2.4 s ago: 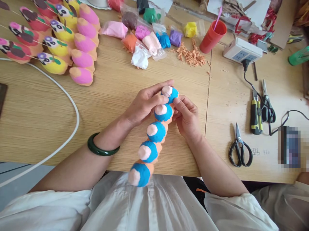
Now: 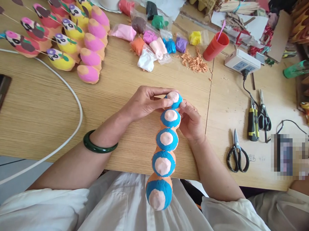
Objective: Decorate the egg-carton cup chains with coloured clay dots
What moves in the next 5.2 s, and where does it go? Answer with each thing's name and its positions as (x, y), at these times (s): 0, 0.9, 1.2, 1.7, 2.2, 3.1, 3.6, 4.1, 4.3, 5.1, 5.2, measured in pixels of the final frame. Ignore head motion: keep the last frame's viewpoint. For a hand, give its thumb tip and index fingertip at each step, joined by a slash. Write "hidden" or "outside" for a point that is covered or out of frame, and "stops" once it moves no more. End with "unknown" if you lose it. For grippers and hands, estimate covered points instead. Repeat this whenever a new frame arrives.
orange egg-carton chain with blue and peach clay: (167, 140) (179, 140) (174, 138) (164, 135) (158, 137) (156, 135) (166, 133) (168, 136) (170, 136) (168, 137) (173, 139)
left hand: (179, 100)/(179, 95) (178, 97)/(179, 97) (176, 98)/(179, 96) (179, 105)/(185, 86) (180, 103)/(184, 95) (173, 89)/(178, 92) (179, 95)/(177, 85) (173, 82)/(178, 86) (178, 93)/(179, 86) (182, 99)/(181, 90) (184, 101)/(181, 94)
right hand: (180, 99)/(181, 112) (181, 98)/(178, 107) (181, 98)/(178, 107) (181, 102)/(179, 109) (176, 107)/(178, 117) (173, 105)/(173, 112) (182, 98)/(177, 111) (181, 97)/(179, 113) (183, 97)/(181, 113) (178, 98)/(181, 113) (180, 97)/(182, 113)

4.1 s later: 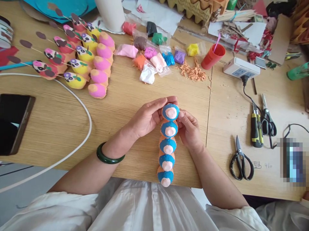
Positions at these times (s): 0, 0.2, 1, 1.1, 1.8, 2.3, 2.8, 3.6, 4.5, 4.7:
orange egg-carton chain with blue and peach clay: (168, 146) (170, 146) (168, 147) (173, 148) (185, 154) (176, 149) (163, 141) (124, 157) (154, 144) (153, 150)
small clear bag of peach clay: (159, 63) (159, 63) (159, 63) (159, 63) (159, 63) (159, 63) (159, 63) (159, 63) (159, 62) (170, 55)
left hand: (171, 98)/(176, 99) (175, 107)/(177, 99) (180, 112)/(179, 102) (181, 114)/(179, 106) (177, 125)/(181, 109) (154, 83)/(157, 90) (170, 111)/(169, 94) (132, 122)/(132, 106) (166, 110)/(167, 101) (156, 100)/(160, 97)
right hand: (179, 110)/(179, 122) (180, 110)/(180, 123) (176, 110)/(180, 122) (178, 109)/(182, 122) (177, 110)/(176, 118) (180, 111)/(181, 117) (187, 105)/(185, 101) (146, 136)/(144, 135) (165, 71)/(165, 78) (176, 57)/(178, 65)

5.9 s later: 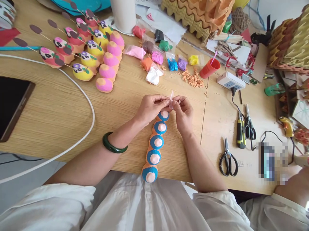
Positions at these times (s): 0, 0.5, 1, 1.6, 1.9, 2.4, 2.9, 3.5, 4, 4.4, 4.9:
small clear bag of peach clay: (169, 104) (169, 104) (169, 104) (169, 105) (169, 105) (169, 106) (170, 106) (170, 106) (169, 106) (170, 98) (166, 100)
left hand: (172, 101)/(172, 102) (171, 100)/(170, 102) (172, 98)/(170, 101) (173, 99)/(169, 103) (179, 98)/(169, 102) (173, 101)/(169, 102) (173, 102)/(170, 103) (178, 100)/(169, 103) (172, 104)/(168, 103) (170, 103)/(166, 103) (164, 102)/(161, 106)

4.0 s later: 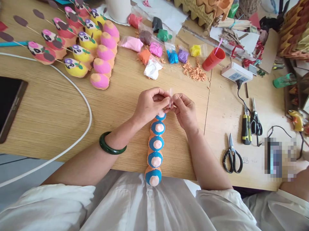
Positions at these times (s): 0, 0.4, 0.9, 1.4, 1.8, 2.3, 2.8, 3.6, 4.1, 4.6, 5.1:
small clear bag of peach clay: (169, 101) (170, 92) (166, 95) (166, 96) (165, 96) (165, 94) (167, 94) (166, 95) (167, 98) (165, 97) (166, 95)
left hand: (172, 99)/(168, 99) (171, 98)/(166, 98) (164, 97)/(161, 102) (164, 101)/(163, 104) (169, 97)/(165, 102) (167, 96)/(166, 101) (169, 96)/(168, 102) (169, 95)/(166, 101) (173, 91)/(164, 86) (172, 88)/(170, 89) (174, 91)/(172, 92)
right hand: (173, 94)/(172, 102) (172, 95)/(173, 100) (174, 97)/(178, 102) (174, 91)/(176, 95) (178, 97)/(174, 89) (173, 98)/(165, 90) (177, 99)/(171, 92) (172, 97)/(173, 95) (176, 94)/(172, 95) (174, 97)/(172, 93) (173, 97)/(169, 99)

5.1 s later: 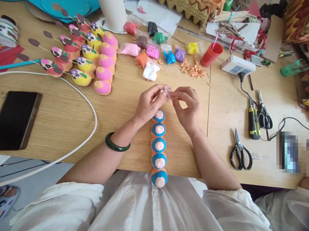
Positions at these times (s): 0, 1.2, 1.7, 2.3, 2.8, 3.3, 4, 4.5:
left hand: (171, 90)/(171, 91) (175, 102)/(168, 81) (170, 103)/(168, 80) (171, 103)/(168, 78) (167, 102)/(167, 77) (175, 103)/(169, 76) (176, 107)/(172, 86) (175, 103)/(167, 99)
right hand: (172, 96)/(168, 98) (170, 96)/(168, 91) (181, 89)/(179, 83) (174, 96)/(167, 96) (172, 98)/(164, 98) (174, 93)/(170, 94) (177, 94)/(178, 102) (179, 91)/(176, 99)

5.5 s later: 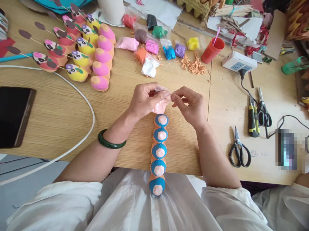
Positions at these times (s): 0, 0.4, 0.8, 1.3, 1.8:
small clear bag of peach clay: (161, 101) (161, 102) (161, 103) (167, 100) (177, 67)
left hand: (175, 92)/(168, 96) (173, 95)/(165, 97) (171, 96)/(167, 99) (166, 80)/(165, 95) (162, 79)/(162, 90)
right hand: (169, 94)/(171, 101) (167, 95)/(170, 101) (168, 95)/(172, 100) (175, 90)/(177, 97) (186, 61)/(189, 70)

